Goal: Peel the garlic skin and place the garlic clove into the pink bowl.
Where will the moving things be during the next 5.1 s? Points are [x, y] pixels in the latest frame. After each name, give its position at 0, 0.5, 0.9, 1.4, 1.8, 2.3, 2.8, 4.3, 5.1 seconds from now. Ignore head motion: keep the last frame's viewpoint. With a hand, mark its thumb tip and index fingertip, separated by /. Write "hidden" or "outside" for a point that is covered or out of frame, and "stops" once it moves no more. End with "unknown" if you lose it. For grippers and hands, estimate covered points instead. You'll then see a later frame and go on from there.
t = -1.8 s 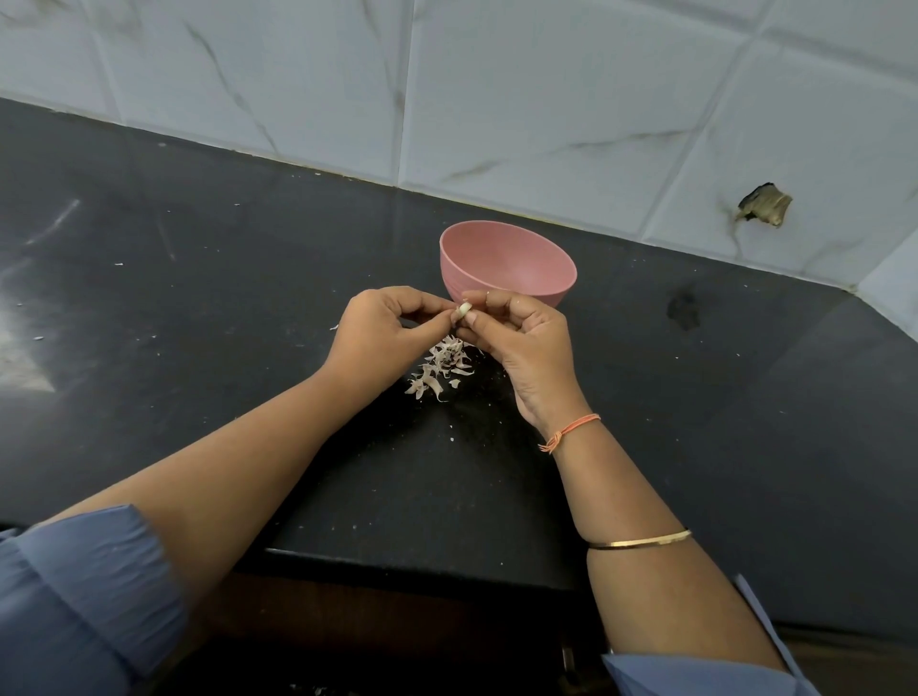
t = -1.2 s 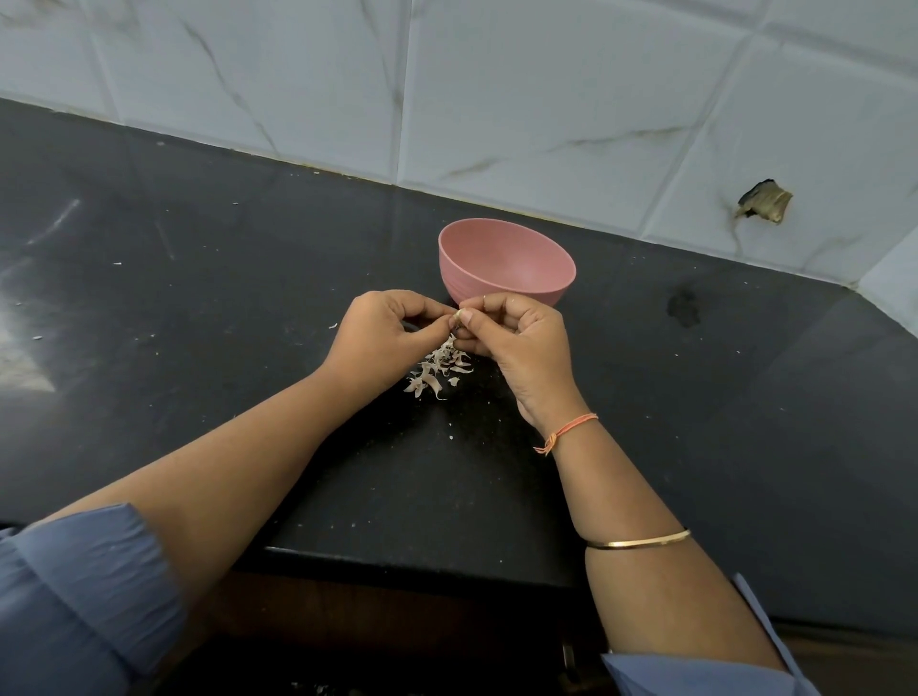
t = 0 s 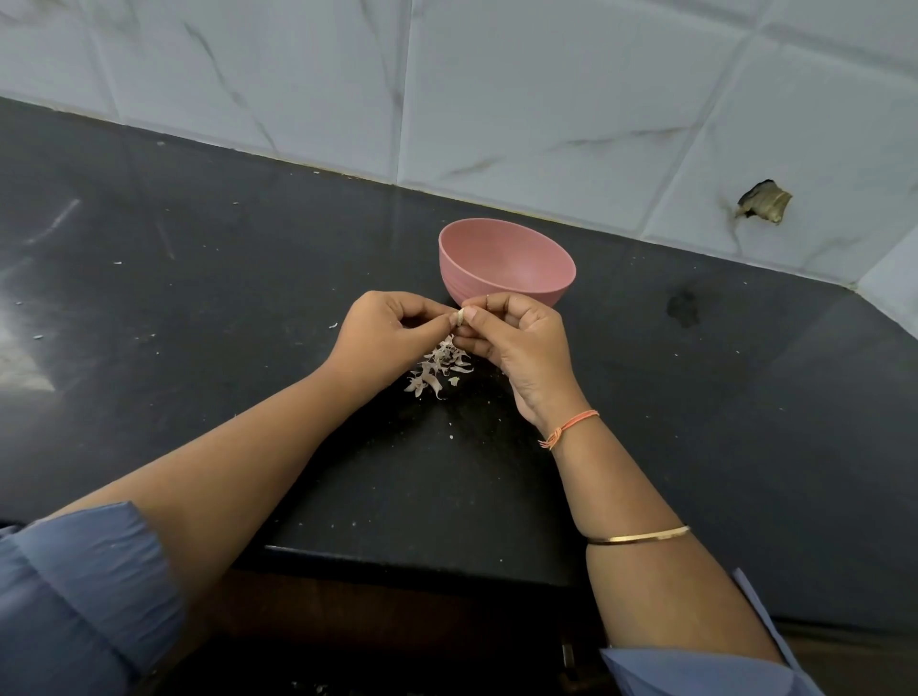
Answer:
small garlic clove: [458, 317] [460, 315] [456, 314] [454, 316] [473, 304] [471, 304] [529, 252] hidden hidden
left hand: [456, 315]/[463, 314] [455, 319]/[458, 318] [452, 316]/[454, 317] [449, 318]/[451, 318] [437, 298]/[435, 316] [431, 292]/[425, 311] [428, 295]/[423, 297] [414, 304]/[436, 298] [438, 301]/[436, 312]
right hand: [465, 315]/[462, 309] [465, 313]/[467, 308] [462, 319]/[462, 310] [457, 320]/[449, 313] [469, 308]/[463, 307] [463, 315]/[468, 296] [536, 249]/[529, 235] [458, 357]/[455, 343] [493, 359]/[483, 363]

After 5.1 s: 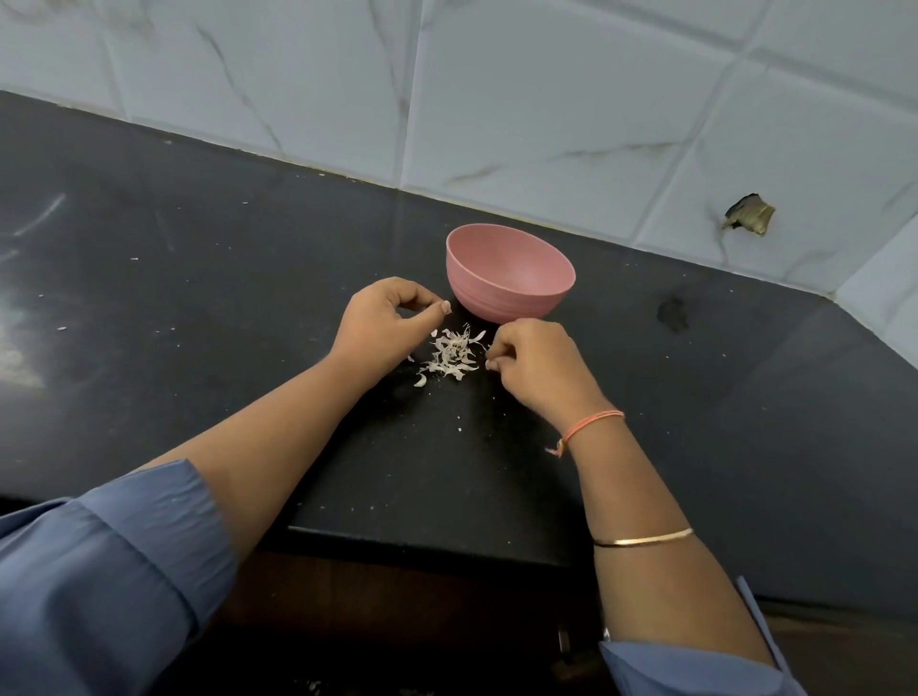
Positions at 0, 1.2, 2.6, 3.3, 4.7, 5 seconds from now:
plump garlic clove: hidden [491, 343] [466, 328] [471, 317] [465, 315] [462, 314]
left hand: [448, 301]/[446, 312] [444, 304]/[449, 303] [453, 323]/[461, 326] [450, 308]/[442, 331] [459, 318]/[465, 310] [454, 315]/[462, 312]
right hand: [497, 358]/[487, 362] [493, 335]/[489, 336] [474, 330]/[463, 326] [477, 321]/[462, 308] [472, 328]/[469, 316] [467, 328]/[467, 316]

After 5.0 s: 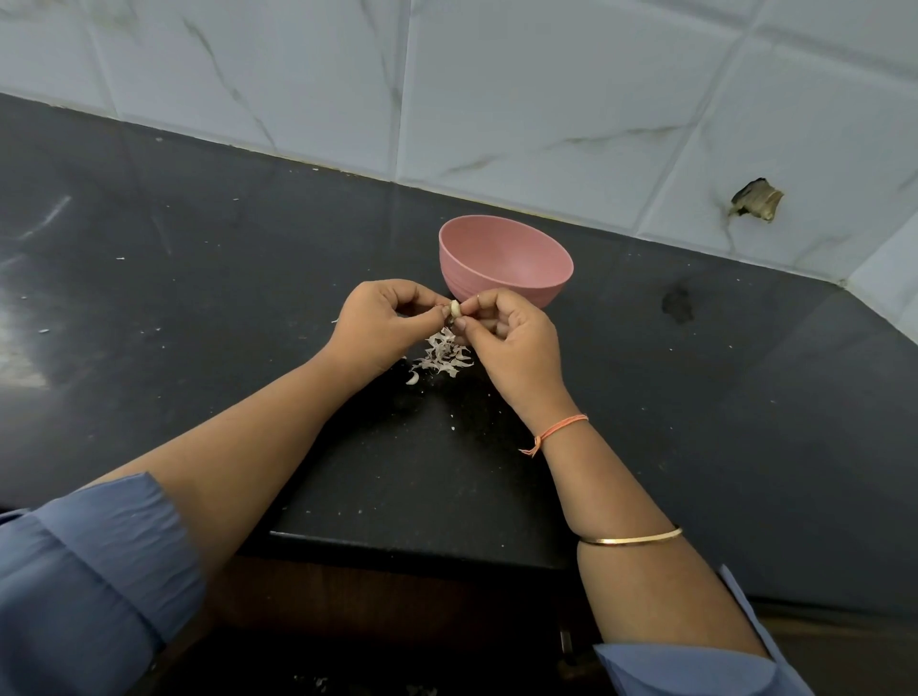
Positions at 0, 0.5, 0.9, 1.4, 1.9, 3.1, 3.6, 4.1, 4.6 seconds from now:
left hand: [446, 309]/[454, 307] [445, 313]/[454, 311] [439, 307]/[448, 307] [447, 311]/[456, 308] [445, 314]/[454, 315] [450, 317]/[460, 317] [437, 286]/[429, 316] [454, 303]/[457, 301] [445, 299]/[451, 305]
right hand: [460, 323]/[459, 311] [453, 318]/[455, 311] [467, 310]/[463, 308] [467, 307]/[465, 303] [465, 314]/[458, 304] [461, 317]/[458, 301] [468, 306]/[468, 292] [464, 308]/[461, 300] [466, 307]/[465, 292]

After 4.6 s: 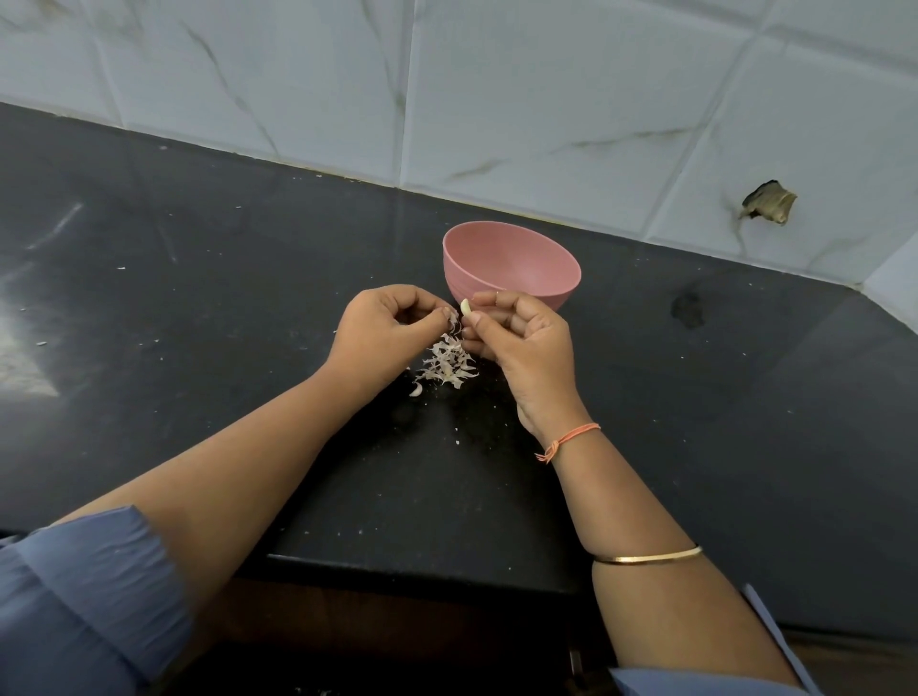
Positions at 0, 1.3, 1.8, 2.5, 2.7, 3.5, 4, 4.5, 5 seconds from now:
left hand: [449, 309]/[455, 314] [451, 315]/[459, 317] [454, 313]/[459, 318] [438, 298]/[441, 305] [442, 290]/[436, 319] [455, 318]/[460, 321] [453, 322]/[455, 325] [436, 290]/[431, 316] [453, 305]/[446, 316]

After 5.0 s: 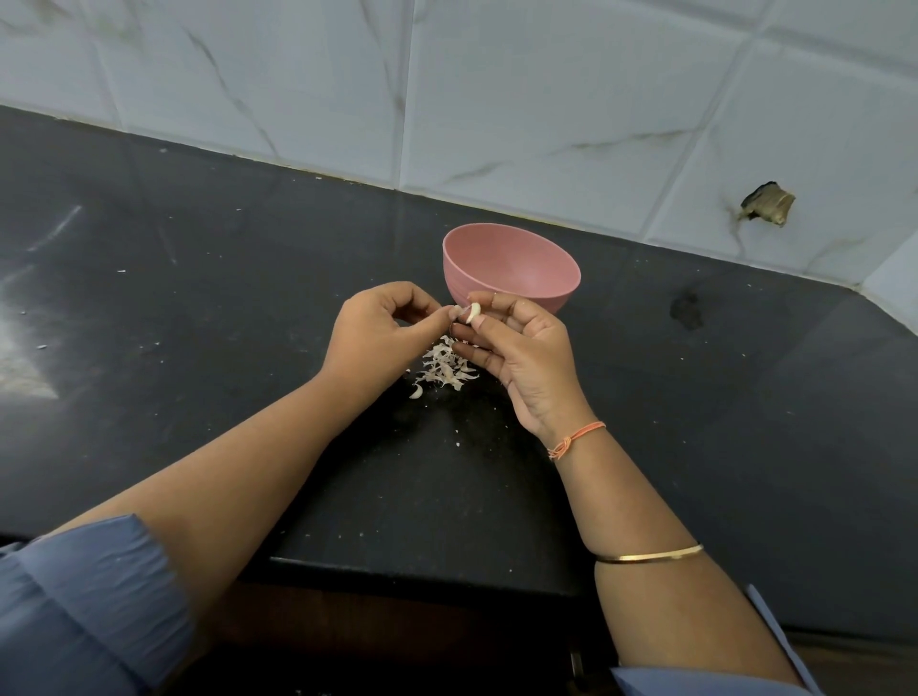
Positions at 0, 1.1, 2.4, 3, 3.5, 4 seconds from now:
left hand: [454, 307]/[446, 318] [461, 315]/[465, 311] [453, 313]/[455, 317] [423, 285]/[423, 310] [440, 312]/[457, 304] [456, 313]/[460, 308]

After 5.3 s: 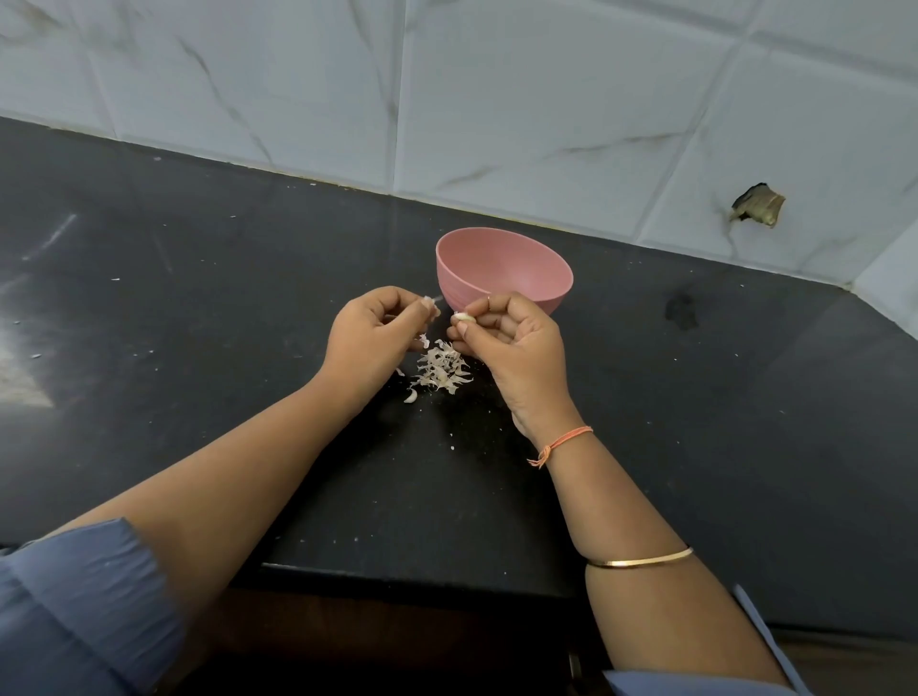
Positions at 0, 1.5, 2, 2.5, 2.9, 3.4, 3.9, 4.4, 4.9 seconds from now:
slim curved garlic clove: [412, 396] [412, 396] [418, 362] [478, 326] [499, 306] [470, 317] [461, 324] [459, 331] [457, 333]
left hand: [427, 300]/[434, 313] [390, 300]/[418, 291] [393, 302]/[419, 290] [422, 306]/[440, 306] [423, 305]/[441, 308] [441, 310]/[433, 329] [449, 327]/[458, 320] [451, 330]/[462, 327] [448, 332]/[459, 330]
right hand: [459, 328]/[465, 315] [430, 393]/[415, 377] [424, 363]/[417, 360] [484, 326]/[475, 318] [506, 303]/[501, 303] [473, 321]/[472, 313] [467, 330]/[463, 323] [465, 334]/[459, 331] [463, 335]/[458, 333]

